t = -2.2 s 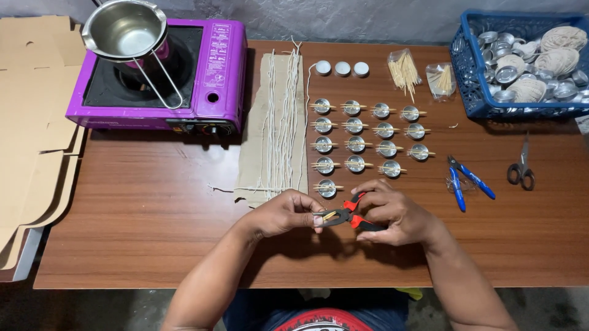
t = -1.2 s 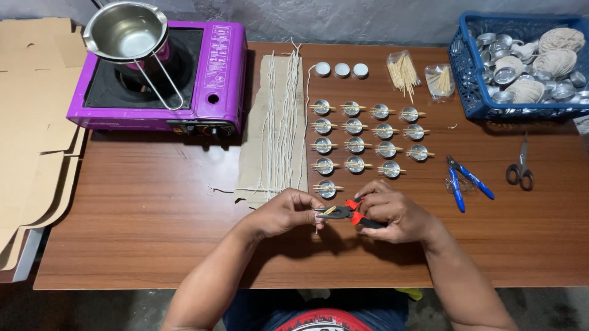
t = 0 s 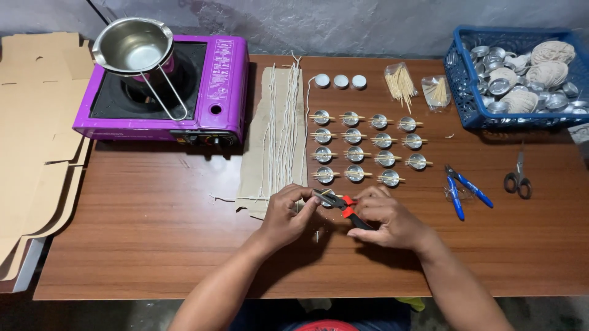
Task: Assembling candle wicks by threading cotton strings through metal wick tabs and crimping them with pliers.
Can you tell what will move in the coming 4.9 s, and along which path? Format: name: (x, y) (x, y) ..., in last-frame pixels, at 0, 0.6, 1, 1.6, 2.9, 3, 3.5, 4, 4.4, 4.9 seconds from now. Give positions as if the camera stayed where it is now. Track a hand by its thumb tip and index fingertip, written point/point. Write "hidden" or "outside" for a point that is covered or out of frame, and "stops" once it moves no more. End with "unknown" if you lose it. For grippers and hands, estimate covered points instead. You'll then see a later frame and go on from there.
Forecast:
red and black needle-nose pliers: (347, 208) (348, 207) (348, 208) (350, 210) (348, 252) (347, 252) (354, 262) (361, 259) stops
toothpick pair wick holder: (323, 194) (324, 193) (325, 193) (327, 195) (328, 228) (327, 230) (335, 240) (335, 247) stops
left hand: (320, 199)/(320, 198) (319, 198)/(320, 199) (319, 198)/(320, 199) (319, 200)/(320, 202) (321, 235)/(324, 239) (320, 237)/(323, 241) (328, 245)/(330, 249) (330, 255)/(328, 258) (325, 260)/(328, 259) (331, 258)/(332, 257)
right hand: (350, 233)/(365, 227) (349, 232)/(363, 227) (351, 231)/(363, 226) (353, 233)/(366, 228) (348, 276)/(372, 278) (348, 280)/(359, 275) (355, 288)/(371, 286) (365, 289)/(385, 280) (366, 287)/(382, 278) (365, 284)/(379, 276)

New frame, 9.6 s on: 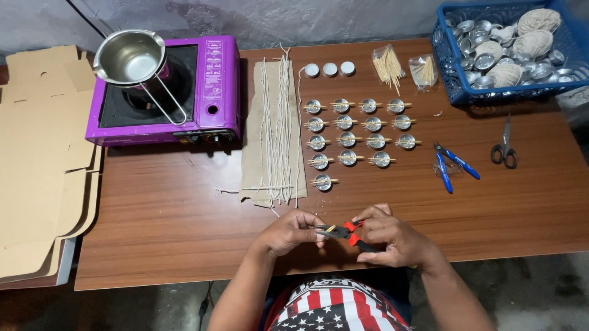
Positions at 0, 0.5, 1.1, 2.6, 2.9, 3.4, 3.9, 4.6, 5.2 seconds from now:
red and black needle-nose pliers: (352, 234) (350, 228) (347, 222) (441, 183) stops
toothpick pair wick holder: (329, 230) (329, 218) (326, 204) (312, 199) (314, 204) (318, 212) (322, 205) (330, 197) (330, 199)
short white cotton wick: hidden hidden hidden (315, 219) (315, 219) (315, 219) (315, 218) (315, 216) (313, 196)
left hand: (326, 238)/(328, 237) (323, 227)/(325, 228) (324, 211)/(322, 212) (306, 206)/(309, 201) (307, 209)/(307, 202) (312, 216)/(314, 202) (314, 216)/(311, 208) (309, 219)/(308, 221) (318, 201)/(317, 196)
right hand: (357, 260)/(371, 250) (355, 256)/(371, 248) (349, 245)/(364, 243) (426, 191)/(441, 207) (427, 191)/(440, 201) (322, 211)/(319, 206) (328, 205)/(329, 205) (333, 198)/(332, 198) (332, 201)/(331, 197)

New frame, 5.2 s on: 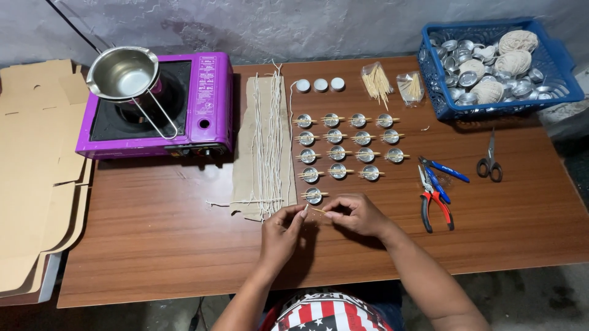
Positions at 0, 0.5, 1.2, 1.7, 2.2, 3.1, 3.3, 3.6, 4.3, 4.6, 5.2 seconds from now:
short white cotton wick: (306, 209) (311, 209) (312, 209) (317, 211) (317, 212) (317, 215) (317, 215) (318, 216) (315, 216) (314, 215) (315, 211)
left hand: (310, 215)/(310, 209) (312, 214)/(311, 207) (312, 214)/(308, 205) (317, 219)/(304, 195) (318, 217)/(318, 216) (313, 223)/(314, 220) (311, 224)/(313, 220) (314, 219)/(315, 209) (312, 221)/(313, 219) (312, 219)/(312, 217) (312, 219)/(307, 208)

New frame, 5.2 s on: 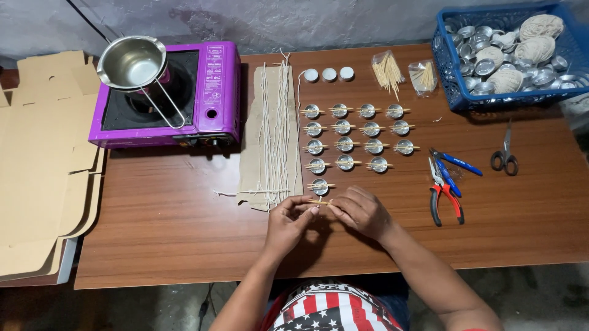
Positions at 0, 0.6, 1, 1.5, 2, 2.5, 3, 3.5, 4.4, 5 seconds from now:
toothpick pair wick holder: (320, 203) (320, 209) (319, 212) (317, 212) (322, 205) (320, 209) (321, 208) (321, 208) (331, 223) (333, 225)
short white cotton wick: (320, 201) (320, 207) (319, 209) (318, 209) (316, 205) (319, 209) (320, 208) (319, 209) (327, 223) (329, 225)
left hand: (317, 209)/(313, 198) (317, 212)/(319, 211) (317, 216)/(319, 213) (317, 216)/(319, 212) (312, 205)/(313, 202) (315, 212)/(314, 208) (318, 211)/(317, 209) (318, 211)/(316, 209) (323, 223)/(323, 220) (327, 225)/(328, 221)
right hand: (330, 206)/(331, 204) (331, 213)/(331, 210) (331, 216)/(330, 212) (331, 216)/(329, 212) (331, 208)/(331, 200) (329, 209)/(330, 208) (329, 207)/(329, 208) (329, 207)/(328, 208) (331, 219)/(328, 219) (332, 221)/(329, 220)

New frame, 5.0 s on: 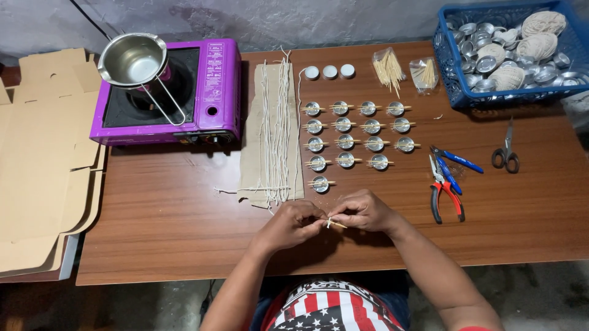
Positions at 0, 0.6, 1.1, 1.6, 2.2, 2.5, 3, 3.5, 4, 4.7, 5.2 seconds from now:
toothpick pair wick holder: (333, 222) (322, 208) (323, 207) (325, 202) (331, 191) (331, 191) (323, 184) (322, 188) (318, 191) stops
short white cotton wick: (329, 222) (318, 209) (319, 208) (320, 203) (325, 192) (326, 191) (321, 185) (320, 188) (316, 191) stops
left hand: (327, 222)/(328, 218) (315, 211)/(315, 208) (314, 210)/(316, 211) (314, 204)/(316, 207) (319, 195)/(324, 190) (319, 193)/(323, 189) (310, 189)/(313, 183) (308, 191)/(311, 184) (306, 197)/(308, 186) stops
right hand: (332, 218)/(329, 218) (334, 212)/(332, 209) (333, 209)/(333, 208) (335, 203)/(336, 205) (345, 189)/(348, 192) (345, 189)/(346, 192) (367, 172)/(365, 170) (474, 86)/(473, 86) (494, 78)/(510, 76) (477, 89)/(494, 82) (496, 65)/(493, 70)

